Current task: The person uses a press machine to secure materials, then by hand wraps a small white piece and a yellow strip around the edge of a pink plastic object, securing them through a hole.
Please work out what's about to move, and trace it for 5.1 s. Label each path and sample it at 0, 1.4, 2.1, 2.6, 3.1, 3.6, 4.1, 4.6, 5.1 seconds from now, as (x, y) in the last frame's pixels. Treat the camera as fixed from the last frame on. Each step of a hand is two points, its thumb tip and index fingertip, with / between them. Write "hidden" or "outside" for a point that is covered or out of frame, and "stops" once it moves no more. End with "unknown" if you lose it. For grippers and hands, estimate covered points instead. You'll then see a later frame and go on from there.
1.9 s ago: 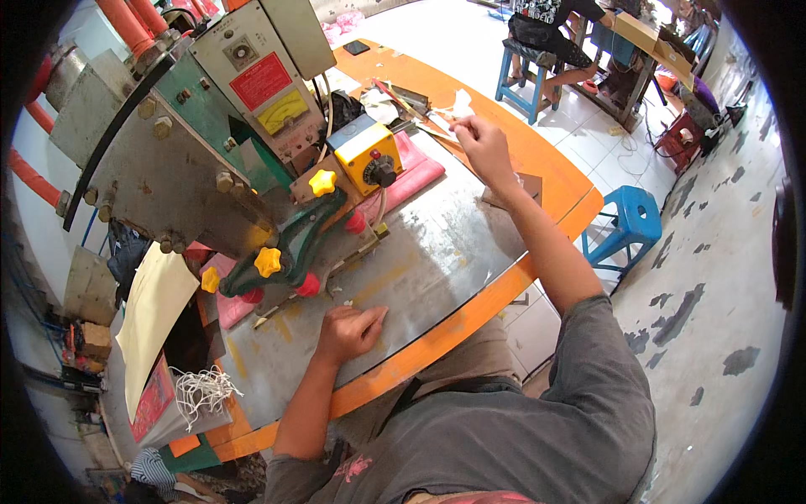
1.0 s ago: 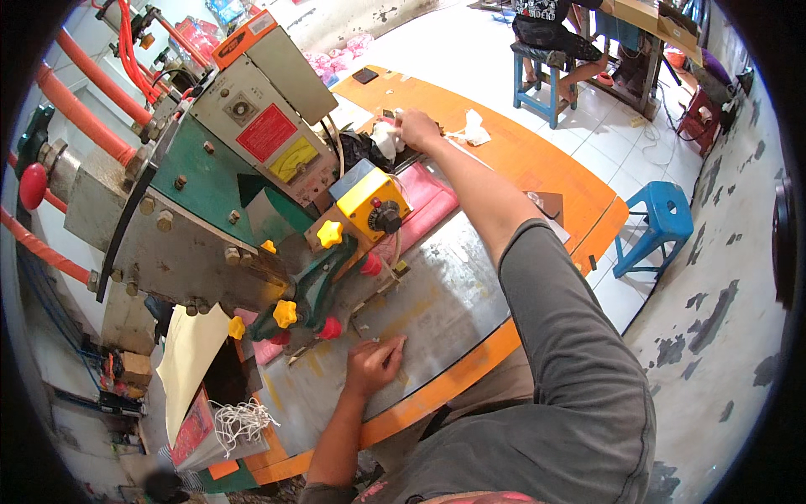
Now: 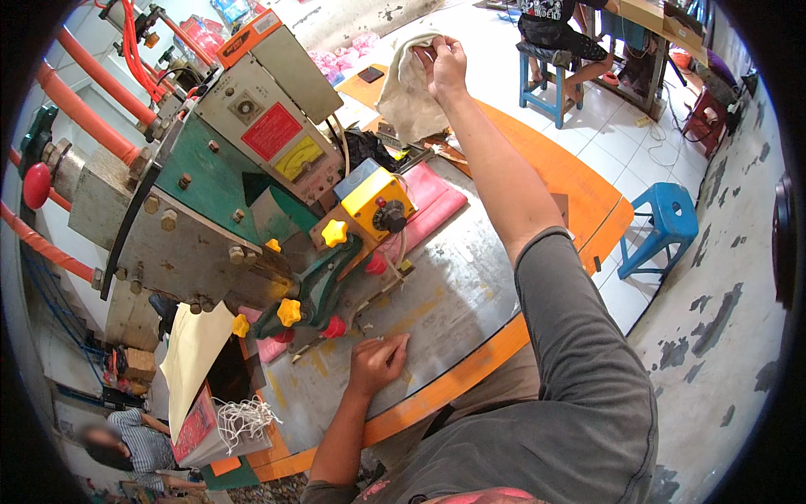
off-white cloth rag: (411, 93) (413, 135) (413, 135) (413, 135) (413, 135) hidden hidden hidden hidden
left hand: (405, 344)/(406, 338) (413, 343)/(413, 338) (417, 345)/(416, 337) (414, 347)/(414, 340) (422, 340)/(421, 333) (425, 347)/(420, 345) (425, 349)/(423, 342) (422, 355)/(418, 349) (392, 371)/(387, 362)
right hand: (438, 35)/(438, 36) (401, 146)/(394, 137) (413, 153)/(414, 146) (410, 156)/(411, 150) (437, 136)/(432, 132) (471, 155)/(479, 167) (469, 250)/(488, 265) (454, 277)/(476, 282) (454, 277)/(478, 281)

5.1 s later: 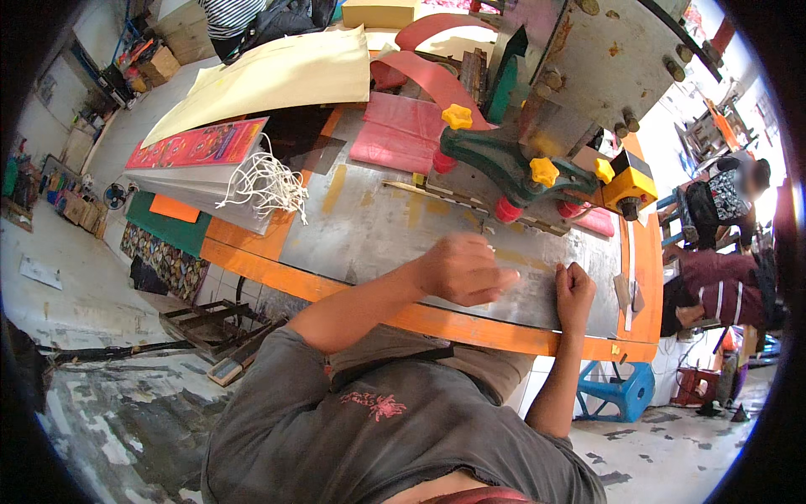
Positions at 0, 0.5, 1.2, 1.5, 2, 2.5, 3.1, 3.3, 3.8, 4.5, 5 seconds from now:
yellow tape strip: (403, 186) (403, 186) (403, 186) (403, 186) (418, 191) (423, 194) (427, 193) (431, 200) (423, 194) (435, 200) (442, 201)
left hand: (503, 286)/(509, 277) (330, 107)/(338, 117) (383, 160)/(381, 144) (398, 174)/(397, 167) (398, 191)/(394, 181) (399, 198)/(396, 192) (407, 199)/(400, 193) (410, 209)/(407, 207) (424, 202)/(418, 196) (424, 207)/(424, 202) (433, 206)/(432, 202)
right hand: (563, 266)/(572, 286) (562, 264)/(571, 285) (563, 264)/(573, 284) (564, 264)/(572, 285) (564, 265)/(573, 285) (520, 275)/(530, 286) (462, 220)/(457, 196) (462, 221)/(456, 196) (456, 225)/(453, 196) (453, 219)/(449, 196) (457, 213)/(453, 198)

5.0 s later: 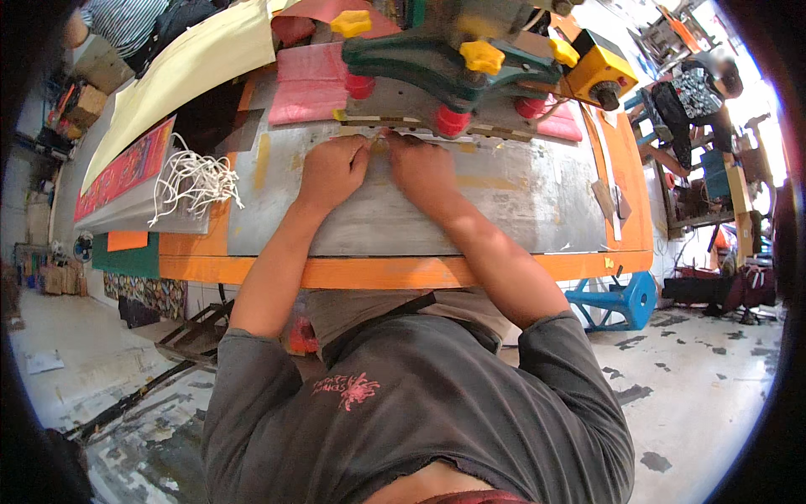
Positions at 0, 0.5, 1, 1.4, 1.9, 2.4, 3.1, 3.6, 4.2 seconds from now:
yellow tape strip: (377, 141) (375, 144) (376, 145) (376, 146) (377, 147) (385, 159) (362, 177) (337, 151) (342, 158)
translucent white plastic strip: (431, 140) (431, 140) (431, 140) (431, 140) (431, 140) (439, 140) (399, 155) (396, 174) (418, 217)
left hand: (367, 149)/(366, 145) (368, 156)/(369, 150) (368, 158)/(367, 153) (367, 155)/(368, 152) (366, 158)/(366, 152) (375, 170)/(368, 169) (363, 176)/(362, 177) (316, 141)/(324, 147) (321, 144)/(326, 156)
right hand: (397, 149)/(389, 134) (395, 147)/(381, 133) (391, 149)/(378, 136) (389, 144)/(381, 133) (403, 151)/(389, 132) (417, 154)/(408, 143) (413, 159)/(410, 147) (402, 182)/(409, 171) (386, 187)/(388, 190)

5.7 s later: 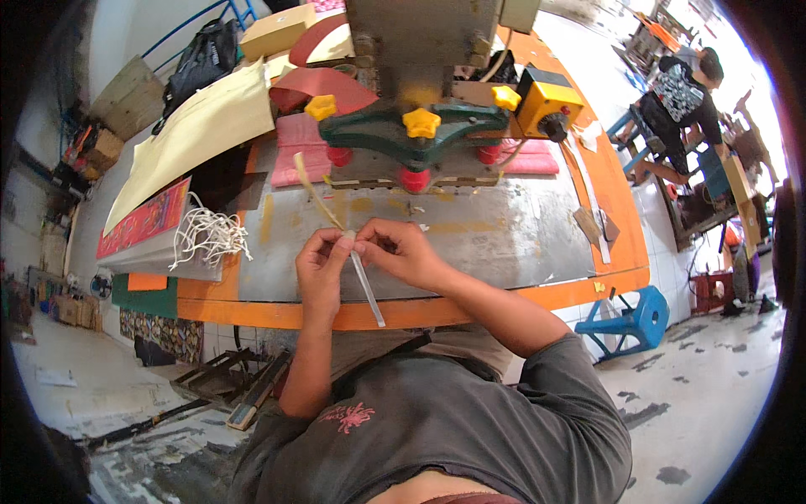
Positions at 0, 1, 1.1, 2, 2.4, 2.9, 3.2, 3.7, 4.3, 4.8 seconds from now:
yellow tape strip: (315, 193) (312, 208) (311, 208) (315, 207) (314, 207) (306, 214) (340, 206) (371, 226) (399, 216) hidden
translucent white plastic strip: (366, 285) (369, 294) (370, 295) (372, 292) (375, 296) (381, 292) (338, 312) (331, 268) (350, 256) (352, 261)
left hand: (348, 238)/(348, 237) (350, 250)/(349, 251) (351, 250)/(349, 251) (350, 248)/(351, 249) (353, 246)/(353, 252) (351, 245)/(352, 253) (350, 255)/(346, 256) (347, 263)/(341, 253) (350, 264)/(347, 255) (349, 268)/(346, 263)
right hand: (359, 247)/(362, 248) (360, 256)/(365, 253) (360, 255)/(364, 253) (364, 250)/(367, 254) (361, 252)/(365, 252) (363, 254)/(367, 250) (368, 246)/(370, 238) (378, 249)/(368, 242) (370, 260)/(364, 253) (369, 262)/(363, 255)

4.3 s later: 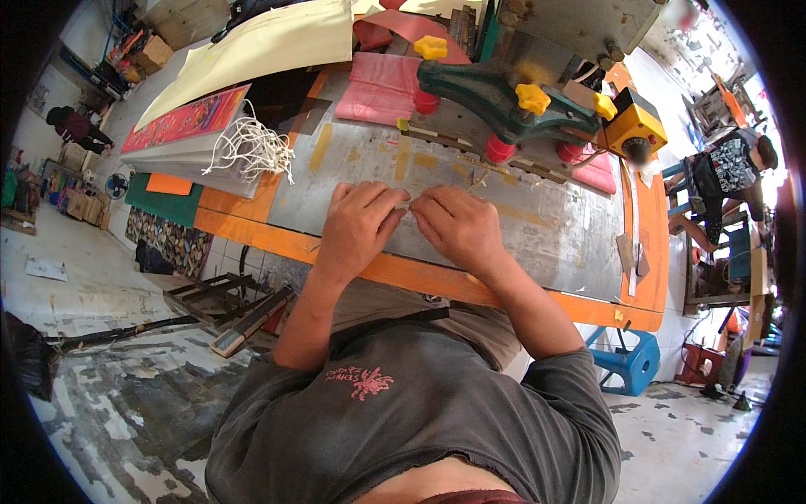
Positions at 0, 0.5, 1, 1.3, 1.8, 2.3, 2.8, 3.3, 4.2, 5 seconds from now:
yellow tape strip: (479, 180) hidden hidden hidden (474, 281) (520, 231) (649, 229) stops
translucent white plastic strip: (403, 207) (404, 212) (405, 217) (406, 221) (388, 222) (370, 247) (389, 253) (441, 211) (471, 212) (474, 214)
left hand: (402, 214)/(403, 204) (400, 218)/(398, 212) (397, 224)/(395, 219) (403, 225)/(395, 220) (407, 222)/(395, 218) (376, 203)/(364, 195) (384, 195)/(379, 178) (388, 185)/(378, 174) (389, 195)/(387, 181) (247, 140)/(234, 125)
right hand: (424, 216)/(422, 207) (422, 219)/(419, 209) (419, 226)/(417, 217) (417, 221)/(421, 215) (423, 213)/(428, 208) (499, 228)/(495, 219) (652, 205)/(652, 201) (567, 222)/(552, 214) (517, 229)/(516, 240) (518, 230)/(519, 236)

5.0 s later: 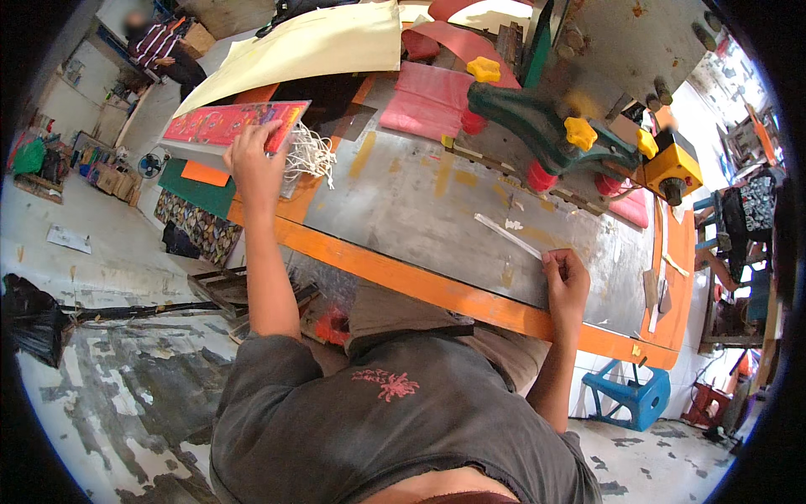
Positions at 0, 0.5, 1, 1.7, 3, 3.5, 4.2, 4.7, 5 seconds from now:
translucent white plastic strip: (509, 236) (509, 231) (416, 221) (441, 238) (525, 201) (527, 188) (513, 185) (516, 190) (518, 192)
long red printed plastic sleeve: (234, 125) (254, 159) (287, 185) (332, 216) (440, 244) (461, 251) (477, 254) stops
left hand: (290, 140)/(277, 124) (342, 192)/(335, 177) (429, 258)/(428, 250) (252, 222)/(267, 210) (424, 226)/(424, 201) (462, 211)/(470, 143) (459, 217)/(471, 149) (462, 221)/(477, 160) (462, 222)/(477, 166)
right hand: (550, 255)/(550, 262) (550, 248)/(544, 257) (459, 230)/(450, 238) (488, 249)/(483, 257) (587, 249)/(583, 251) (582, 236)/(578, 236) (560, 229)/(560, 220) (564, 230)/(562, 229) (564, 231)/(562, 230)

